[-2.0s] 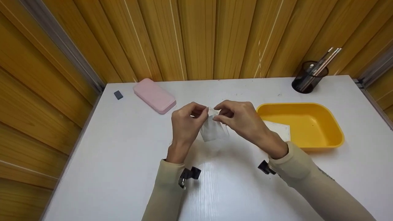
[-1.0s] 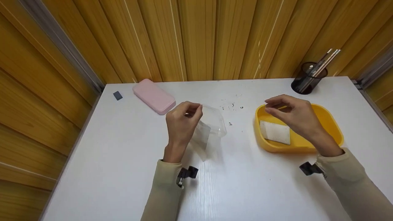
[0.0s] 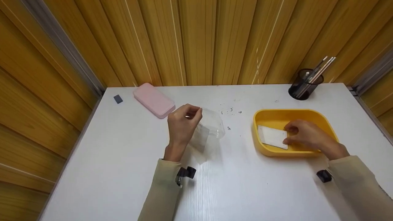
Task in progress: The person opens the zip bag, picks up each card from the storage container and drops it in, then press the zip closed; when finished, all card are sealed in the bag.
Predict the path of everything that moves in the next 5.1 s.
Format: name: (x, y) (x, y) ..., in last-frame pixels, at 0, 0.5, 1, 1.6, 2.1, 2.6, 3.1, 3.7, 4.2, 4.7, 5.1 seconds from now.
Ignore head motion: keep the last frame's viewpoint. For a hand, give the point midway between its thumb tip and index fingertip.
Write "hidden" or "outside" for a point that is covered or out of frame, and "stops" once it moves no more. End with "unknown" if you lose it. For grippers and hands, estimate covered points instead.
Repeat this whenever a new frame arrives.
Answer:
white paper card: (273, 137) (274, 136) (274, 133) (275, 122) (254, 112) (233, 117) (225, 123) (220, 125) (214, 128) (211, 135) (206, 137)
right hand: (287, 138) (289, 138) (291, 131) (293, 111) (276, 102) (253, 105) (239, 111) (232, 113) (221, 119) (215, 122) (216, 122)

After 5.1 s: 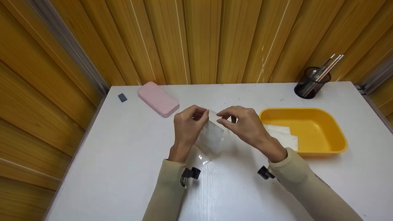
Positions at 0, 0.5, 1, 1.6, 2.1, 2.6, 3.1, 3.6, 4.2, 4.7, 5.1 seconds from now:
white paper card: (286, 142) (286, 142) (286, 142) (286, 142) (286, 142) (277, 143) (276, 138) (273, 132) (264, 126) (239, 127) (236, 121)
right hand: (221, 121) (233, 119) (264, 114) (285, 121) (293, 134) (296, 143) (297, 138) (298, 128) (300, 108) (284, 106) (268, 105)

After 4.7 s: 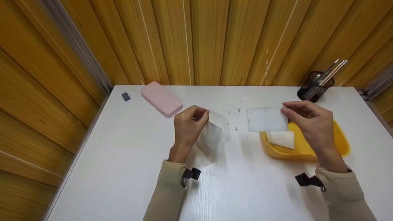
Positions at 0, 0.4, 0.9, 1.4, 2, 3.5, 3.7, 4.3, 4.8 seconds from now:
white paper card: (267, 119) (252, 118) (239, 120) (230, 126) (223, 129) (210, 138) stops
right hand: (289, 109) (272, 108) (254, 110) (238, 116) (229, 120) (238, 121) (256, 119) (294, 123) (291, 134)

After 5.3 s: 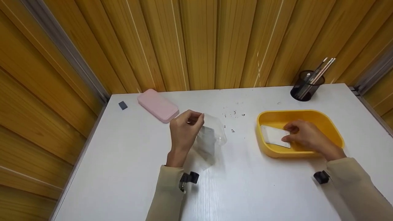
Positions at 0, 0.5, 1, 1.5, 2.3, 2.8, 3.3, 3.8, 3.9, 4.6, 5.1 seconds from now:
white paper card: (276, 136) (277, 137) (280, 134) (276, 130) (260, 117) (245, 120) (230, 124) (223, 128) (220, 128) (214, 133) (211, 138)
right hand: (286, 137) (289, 137) (292, 133) (292, 124) (286, 107) (270, 107) (250, 111) (234, 117) (230, 118) (223, 122) (217, 127)

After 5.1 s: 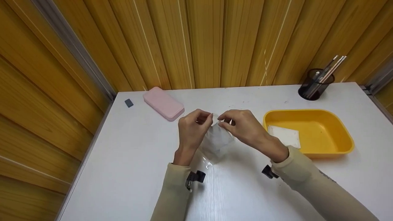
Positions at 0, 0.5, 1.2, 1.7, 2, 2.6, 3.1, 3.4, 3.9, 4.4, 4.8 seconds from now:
white paper card: (217, 136) (216, 138) (212, 142) stops
right hand: (222, 125) (222, 127) (245, 116) (275, 116) (285, 121) (292, 132) (295, 137) (295, 137) (297, 134) (299, 131) (300, 124)

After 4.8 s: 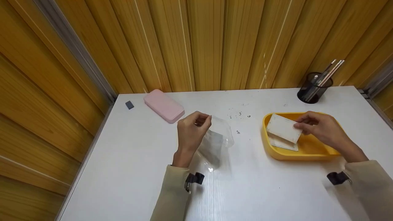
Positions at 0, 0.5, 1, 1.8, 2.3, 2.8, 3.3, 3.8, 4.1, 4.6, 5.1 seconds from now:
white paper card: (284, 128) (281, 119) (265, 111) (243, 123) (237, 123) (231, 127) (223, 132) (218, 137) (212, 145) stops
right hand: (299, 127) (298, 117) (288, 112) (262, 111) (253, 110) (236, 115) (229, 121) (225, 127) (226, 127) (239, 124) (264, 123)

